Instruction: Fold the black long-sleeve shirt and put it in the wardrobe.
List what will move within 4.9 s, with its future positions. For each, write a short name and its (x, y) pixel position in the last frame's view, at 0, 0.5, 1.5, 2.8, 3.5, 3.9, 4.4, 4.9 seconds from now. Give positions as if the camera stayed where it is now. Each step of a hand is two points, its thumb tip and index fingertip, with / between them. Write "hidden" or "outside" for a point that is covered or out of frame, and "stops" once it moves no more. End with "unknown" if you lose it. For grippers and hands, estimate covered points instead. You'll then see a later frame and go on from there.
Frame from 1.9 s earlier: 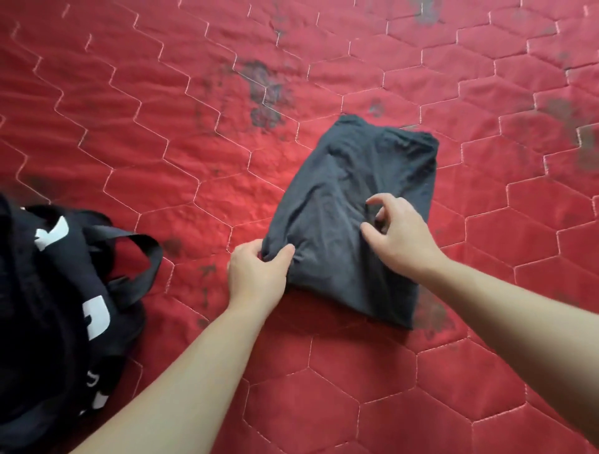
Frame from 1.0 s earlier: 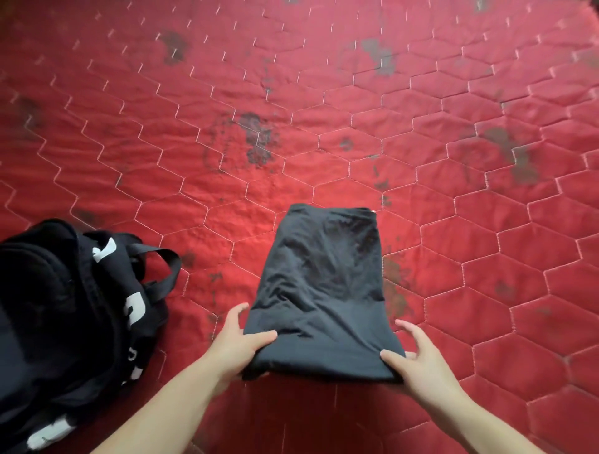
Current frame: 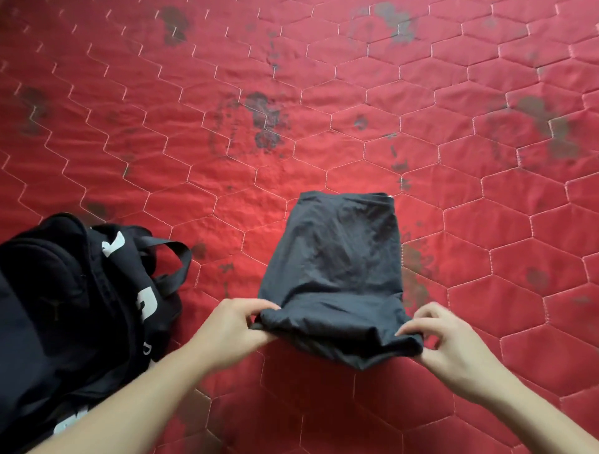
black long-sleeve shirt: (339, 279) (339, 238) (337, 227) (381, 185) (382, 186) (403, 194) hidden hidden
left hand: (273, 334)/(285, 319) (305, 210)/(303, 222) (323, 233)/(312, 200) (324, 244)/(322, 241) (322, 174)/(365, 193) (304, 137)/(366, 161) unknown
right hand: (404, 351)/(396, 343) (391, 226)/(385, 230) (358, 237)/(364, 208) (406, 169)/(393, 171) (417, 174)/(381, 181) (503, 102)/(443, 129) unknown

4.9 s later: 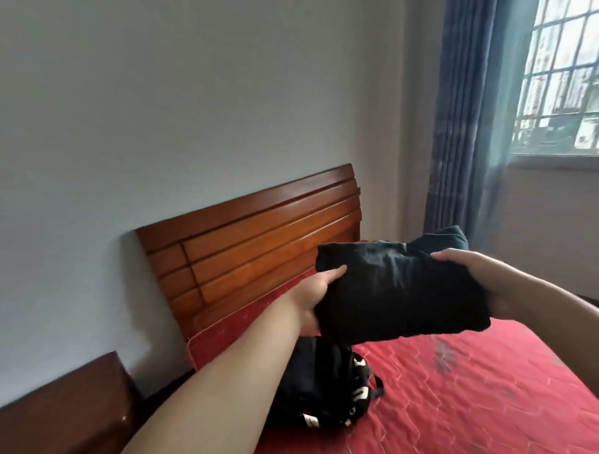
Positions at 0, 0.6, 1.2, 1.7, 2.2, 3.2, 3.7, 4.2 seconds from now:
black long-sleeve shirt: (401, 290) (41, 324) outside outside outside hidden outside outside
left hand: (346, 267)/(362, 287) outside outside outside outside unknown
right hand: (428, 259)/(423, 275) (98, 265)/(99, 284) outside outside outside outside outside outside

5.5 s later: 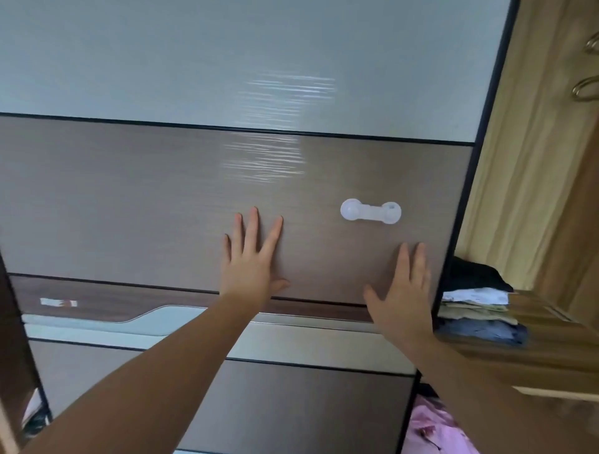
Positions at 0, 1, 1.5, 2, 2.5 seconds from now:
sliding wardrobe door: (234, 215) (341, 223) (415, 229) (473, 237) (504, 239)
left hand: (288, 281)/(275, 216) (415, 308)/(431, 241) (481, 309)/(519, 248) (550, 316)/outside outside
right hand: (366, 283)/(407, 243) (540, 285)/(591, 253) (589, 306)/outside outside outside

